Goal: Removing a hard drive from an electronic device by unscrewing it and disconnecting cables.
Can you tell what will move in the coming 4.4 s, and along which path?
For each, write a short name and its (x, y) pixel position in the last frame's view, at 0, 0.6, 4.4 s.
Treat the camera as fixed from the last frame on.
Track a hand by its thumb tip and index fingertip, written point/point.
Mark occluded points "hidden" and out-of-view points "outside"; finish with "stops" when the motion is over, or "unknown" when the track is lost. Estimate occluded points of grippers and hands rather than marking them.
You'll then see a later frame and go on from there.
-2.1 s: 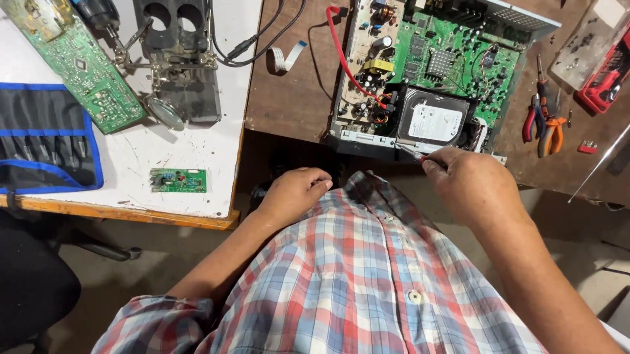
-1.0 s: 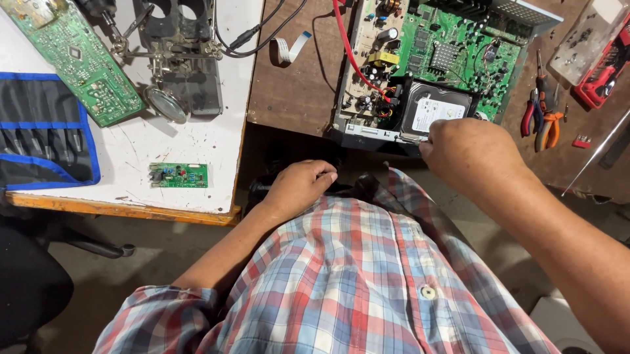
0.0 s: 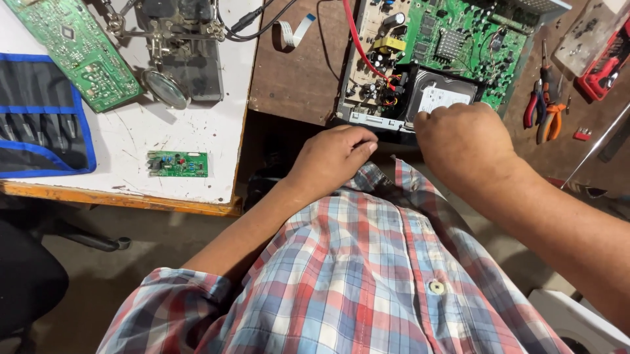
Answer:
left hand: (373, 145)/(377, 142) (407, 135)/(410, 125) (401, 140)/(394, 162)
right hand: (442, 140)/(437, 135) (435, 106)/(422, 94) (477, 151)/(474, 141)

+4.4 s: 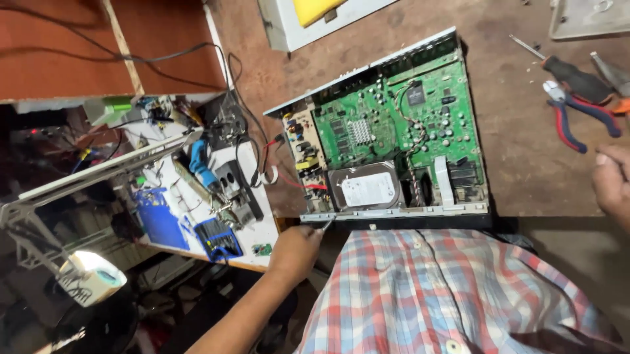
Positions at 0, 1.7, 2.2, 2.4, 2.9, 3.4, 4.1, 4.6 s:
left hand: (319, 228)/(314, 248) (316, 231)/(305, 230) (319, 225)/(308, 242) (306, 236)/(308, 229) (311, 223)/(312, 248) (308, 238)/(313, 228) (308, 241)/(311, 240) (315, 227)/(317, 243)

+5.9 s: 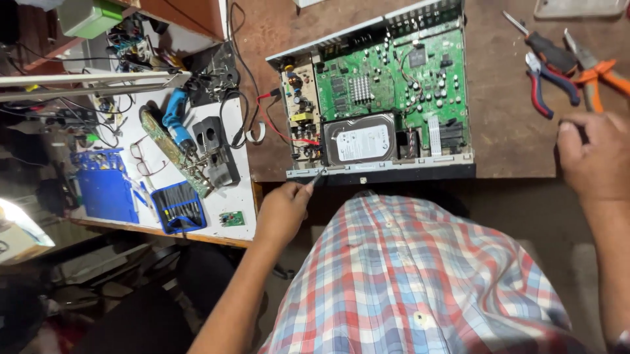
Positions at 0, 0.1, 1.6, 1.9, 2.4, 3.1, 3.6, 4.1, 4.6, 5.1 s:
red and black handled screwdriver: (310, 185) (311, 192) (283, 141) (283, 141) (286, 145) (378, 146) (546, 143) outside outside (453, 149)
left hand: (310, 186)/(310, 204) (309, 195)/(312, 206) (289, 146)/(278, 142) (290, 146)/(278, 142) (293, 149)/(279, 142) (376, 149)/(377, 148) (523, 115)/(520, 125) (600, 57)/(571, 70) (604, 49)/(588, 54) (417, 111)/(422, 115)
right hand: (571, 127)/(568, 118) (575, 132)/(571, 123) (325, 197)/(338, 173) (342, 195)/(359, 178) (502, 174)/(523, 162) (408, 151)/(406, 110) (527, 150)/(521, 137) outside outside (447, 152)/(444, 145)

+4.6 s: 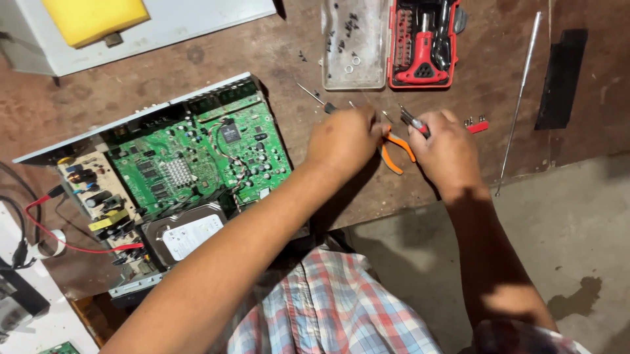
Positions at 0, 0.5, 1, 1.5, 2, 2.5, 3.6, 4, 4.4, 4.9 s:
red and black handled screwdriver: (421, 128) (287, 257) (161, 332) outside (150, 352) (161, 315) (154, 316) (164, 299) (149, 300) (150, 299)
left hand: (384, 129)/(376, 127) (239, 231)/(246, 232) (114, 316)/(131, 315) (72, 336)/(88, 333) (113, 328)/(131, 317) (96, 292)/(114, 288) (142, 290)/(137, 265) (160, 276)/(145, 259) (158, 277)/(145, 261) (162, 274)/(151, 257)
right hand: (409, 132)/(420, 126) (281, 264)/(279, 248) (149, 344)/(163, 329) outside/(129, 352) outside/(166, 344) (150, 332)/(177, 311) (144, 331)/(170, 313) (170, 316)/(177, 312) (153, 314)/(161, 307) (162, 302)/(166, 298)

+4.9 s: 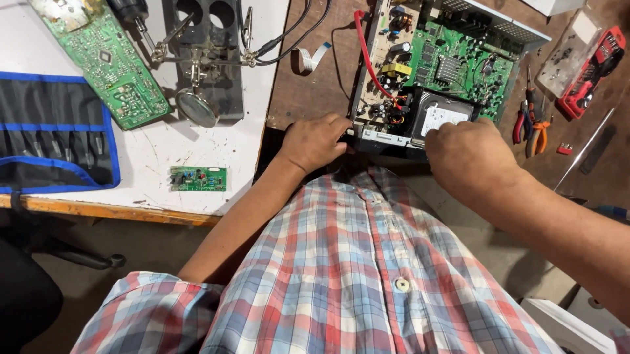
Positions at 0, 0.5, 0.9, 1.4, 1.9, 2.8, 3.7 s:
left hand: (346, 145)/(348, 124) (344, 141)/(347, 125) (352, 149)/(347, 132) (406, 143)/(408, 142) (421, 146)/(419, 138) (401, 133)/(408, 141) (395, 130)/(400, 137)
right hand: (451, 151)/(445, 151) (457, 162)/(452, 164) (472, 174)/(446, 156) (419, 121)/(426, 116) (460, 138)/(462, 145) (457, 159)/(455, 126) (472, 154)/(460, 136)

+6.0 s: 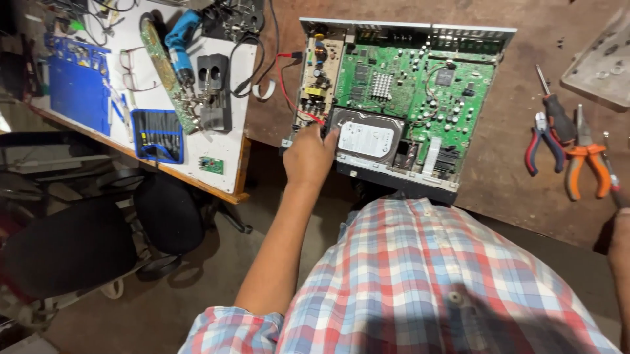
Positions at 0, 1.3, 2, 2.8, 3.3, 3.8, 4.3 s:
hard drive with white label in black bracket: (366, 137) (367, 132) (376, 128) (407, 139) (395, 95) (396, 91) (400, 89)
red SATA cable: (286, 96) (286, 96) (277, 102) (278, 100) (271, 118) (267, 107) (271, 117)
left hand: (336, 131)/(321, 143) (326, 118)/(323, 128) (311, 119)/(320, 119) (303, 128)/(306, 131) (314, 136)/(310, 143) (304, 112)/(304, 111) (327, 107)/(311, 122)
right hand: (627, 207)/(612, 237) (605, 197)/(610, 185) (413, 135)/(432, 126) (427, 129)/(439, 117) (418, 58)/(432, 39) (414, 50)/(433, 42) (425, 46)/(433, 56)

